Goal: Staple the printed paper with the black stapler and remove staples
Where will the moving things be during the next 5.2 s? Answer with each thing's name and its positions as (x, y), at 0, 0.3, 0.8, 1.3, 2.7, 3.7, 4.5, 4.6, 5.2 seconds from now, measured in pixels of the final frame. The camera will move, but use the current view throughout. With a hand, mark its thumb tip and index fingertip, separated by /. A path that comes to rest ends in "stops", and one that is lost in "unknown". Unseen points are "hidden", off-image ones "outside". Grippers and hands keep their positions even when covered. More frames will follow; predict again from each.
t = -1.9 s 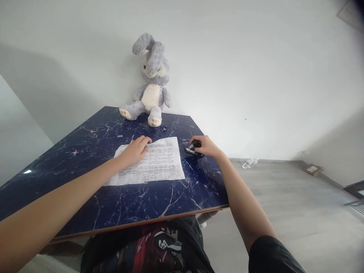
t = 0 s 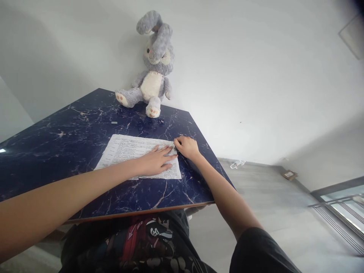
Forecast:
black stapler: (178, 146) (175, 150) (182, 145) (191, 142) (168, 149) (169, 149) (168, 144) (167, 144) (174, 138)
left hand: (173, 166)/(178, 156) (172, 166)/(178, 157) (172, 166)/(177, 157) (172, 165)/(175, 155) (151, 139)/(156, 137) (151, 155)/(154, 138) (148, 129)/(151, 130) (146, 126)/(153, 134) (141, 130)/(146, 129)
right hand: (176, 140)/(178, 147) (174, 142)/(176, 146) (176, 147)/(179, 147) (190, 144)/(192, 142) (162, 145)/(170, 147) (178, 156)/(167, 146) (172, 149)/(163, 141) (173, 146)/(162, 140) (171, 144)/(171, 140)

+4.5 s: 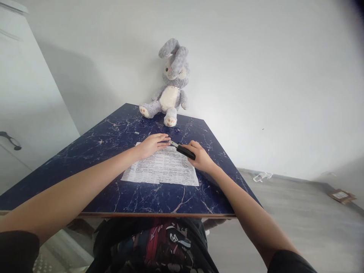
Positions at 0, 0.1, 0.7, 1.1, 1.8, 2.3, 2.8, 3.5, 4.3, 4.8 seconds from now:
black stapler: (185, 151) (184, 151) (190, 145) (183, 156) stops
small strip of staples: (136, 133) (136, 133) (136, 133) (136, 133) (136, 133) (138, 133) (139, 133) (168, 142) (170, 150) hidden
left hand: (168, 136)/(170, 137) (166, 134)/(171, 141) (162, 138)/(166, 136) (176, 153)/(175, 143) (182, 168)/(179, 151) (140, 131)/(141, 127) (138, 137)/(141, 138) (166, 141)/(170, 143) (171, 153)/(174, 151) (168, 151)/(171, 151)
right hand: (189, 155)/(181, 148) (190, 153)/(180, 147) (188, 151)/(188, 147) (181, 158)/(181, 149) (180, 161)/(176, 160) (208, 140)/(208, 139) (206, 144)/(205, 142) (184, 153)/(180, 147) (183, 153)/(179, 147) (182, 160)/(178, 150)

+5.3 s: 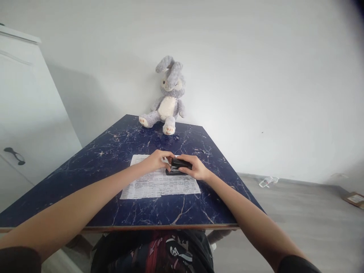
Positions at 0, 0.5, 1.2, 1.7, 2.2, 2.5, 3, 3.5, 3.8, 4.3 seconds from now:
black stapler: (179, 166) (197, 169) (138, 169) (138, 169) (138, 169) (138, 169) (138, 169) (138, 169) (195, 169) (210, 151)
printed paper: (161, 179) (181, 173) (172, 171) (130, 171) (127, 173) (130, 176) (162, 173) (172, 172) (169, 174) (170, 170)
left hand: (172, 170)/(176, 162) (159, 150)/(159, 150) (140, 132)/(141, 136) (121, 124)/(123, 127) (132, 128)/(134, 133) (142, 131)/(143, 137) (163, 156)/(164, 156) (169, 166)/(170, 157) (167, 158)/(166, 153) (164, 155)/(162, 154)
right hand: (179, 170)/(174, 160) (198, 175)/(196, 171) (180, 156)/(184, 148) (139, 155)/(141, 147) (138, 158)/(130, 154) (152, 168)/(142, 158) (178, 165)/(170, 159) (190, 161)/(183, 157) (188, 158)/(182, 154) (201, 152)/(196, 143)

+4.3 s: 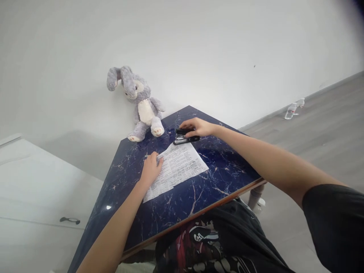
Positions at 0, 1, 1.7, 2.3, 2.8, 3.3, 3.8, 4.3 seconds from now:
black stapler: (186, 135) (190, 140) (186, 144) (183, 146) (183, 148) (195, 137) (170, 159) (183, 151)
printed paper: (175, 168) (170, 170) (170, 170) (170, 170) (170, 170) (170, 170) (170, 170) (184, 159)
left hand: (162, 159)/(160, 158) (177, 167)/(181, 158) (179, 170)/(185, 160) unknown
right hand: (187, 138)/(179, 132) (189, 142)/(186, 140) (180, 137)/(189, 143) (180, 140)/(188, 143) (181, 146)/(186, 146) (200, 136)/(197, 131) (175, 159)/(177, 154) (192, 150)/(194, 146)

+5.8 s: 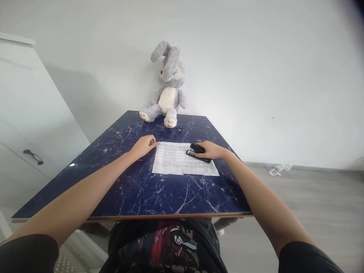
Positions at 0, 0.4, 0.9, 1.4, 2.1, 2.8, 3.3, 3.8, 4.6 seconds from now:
black stapler: (198, 152) (198, 153) (198, 153) (197, 152) (197, 152) (197, 152) (191, 158) (190, 160) (191, 154)
printed paper: (184, 159) (184, 159) (184, 159) (184, 159) (184, 159) (184, 159) (176, 166) stops
left hand: (159, 143)/(155, 144) (156, 144)/(158, 143) (155, 145)/(157, 144) (155, 142)/(158, 143) (152, 142)/(157, 145) (154, 143)/(156, 142) (155, 143)/(157, 142) (148, 142)/(149, 142) (156, 142)/(158, 139)
right hand: (196, 156)/(199, 153) (196, 156)/(199, 153) (195, 156)/(199, 153) (195, 156)/(199, 153) (195, 156)/(198, 153) (195, 156)/(198, 153) (189, 162)/(193, 159) (189, 164)/(191, 160) (197, 158)/(188, 150)

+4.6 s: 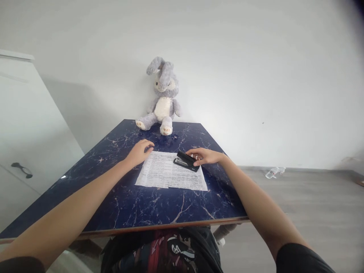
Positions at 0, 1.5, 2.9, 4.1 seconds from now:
black stapler: (187, 161) (180, 149) (183, 148) (173, 161)
left hand: (153, 150)/(155, 147) (160, 146)/(166, 153) (164, 152)/(165, 151) (170, 165)/(171, 161)
right hand: (192, 165)/(184, 157) (187, 152)/(179, 147) (186, 153)/(183, 150) (173, 164)/(170, 164)

